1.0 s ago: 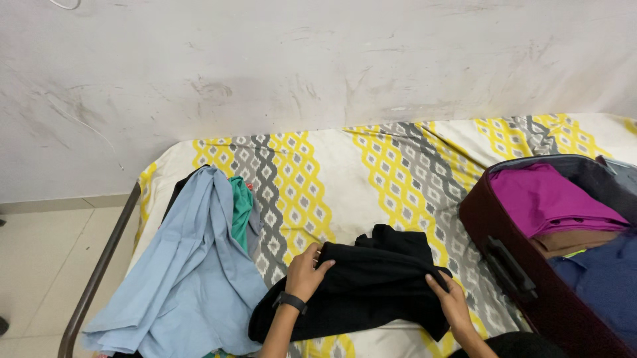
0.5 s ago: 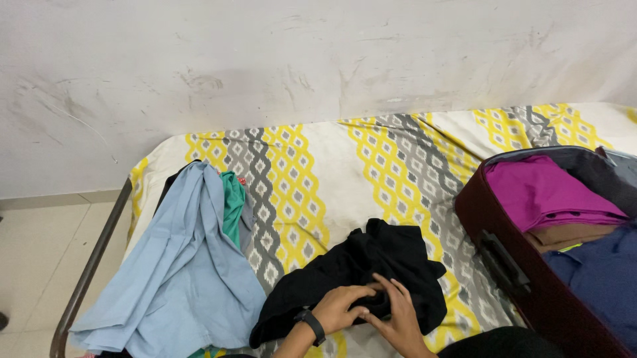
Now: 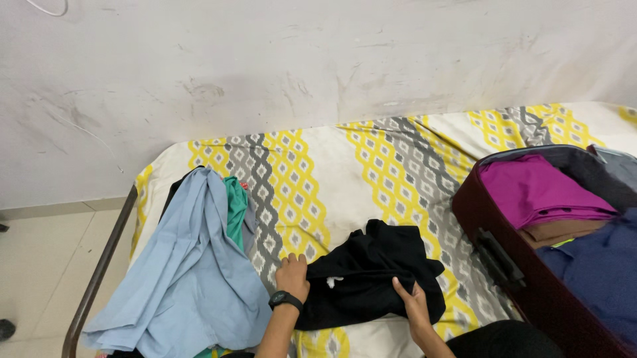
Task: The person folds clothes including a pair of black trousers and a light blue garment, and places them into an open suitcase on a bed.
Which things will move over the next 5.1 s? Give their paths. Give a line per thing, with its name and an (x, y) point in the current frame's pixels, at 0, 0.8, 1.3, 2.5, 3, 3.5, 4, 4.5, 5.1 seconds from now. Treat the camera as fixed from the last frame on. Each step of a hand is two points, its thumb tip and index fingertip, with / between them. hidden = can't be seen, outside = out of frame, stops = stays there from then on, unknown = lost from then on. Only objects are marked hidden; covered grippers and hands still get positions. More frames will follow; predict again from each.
black trousers with white drawstring: (368, 278) (367, 284) (370, 283) (460, 88) (432, 25) (499, 53) (485, 94) (494, 110) (479, 125)
left hand: (301, 280)/(302, 263) (292, 277)/(286, 276) (291, 229)/(283, 226) outside outside outside outside outside unknown
right hand: (394, 278)/(393, 277) (395, 280)/(396, 275) (428, 235)/(427, 232) outside outside outside outside unknown

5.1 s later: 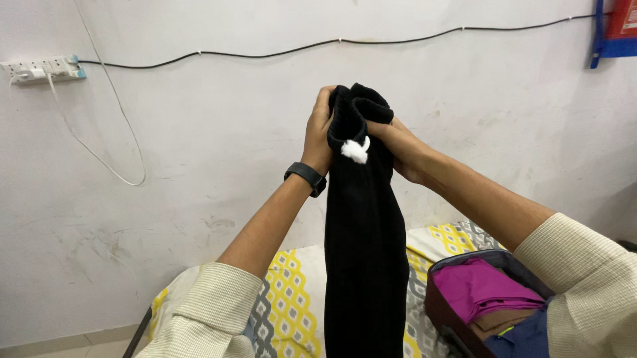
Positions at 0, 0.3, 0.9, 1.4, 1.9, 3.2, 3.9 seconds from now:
black trousers with white drawstring: (365, 249) (376, 239) (389, 234) (356, 256) (281, 279) (200, 348) outside
left hand: (345, 97)/(349, 95) (402, 205)/(373, 165) (367, 285)/(357, 270) (280, 306)/(277, 283) (198, 312)/(198, 286) outside outside
right hand: (356, 120)/(348, 127) (362, 106)/(355, 101) (444, 113)/(437, 113) (443, 182)/(441, 183) (381, 221)/(387, 234) (231, 254)/(250, 253) outside/(214, 339)

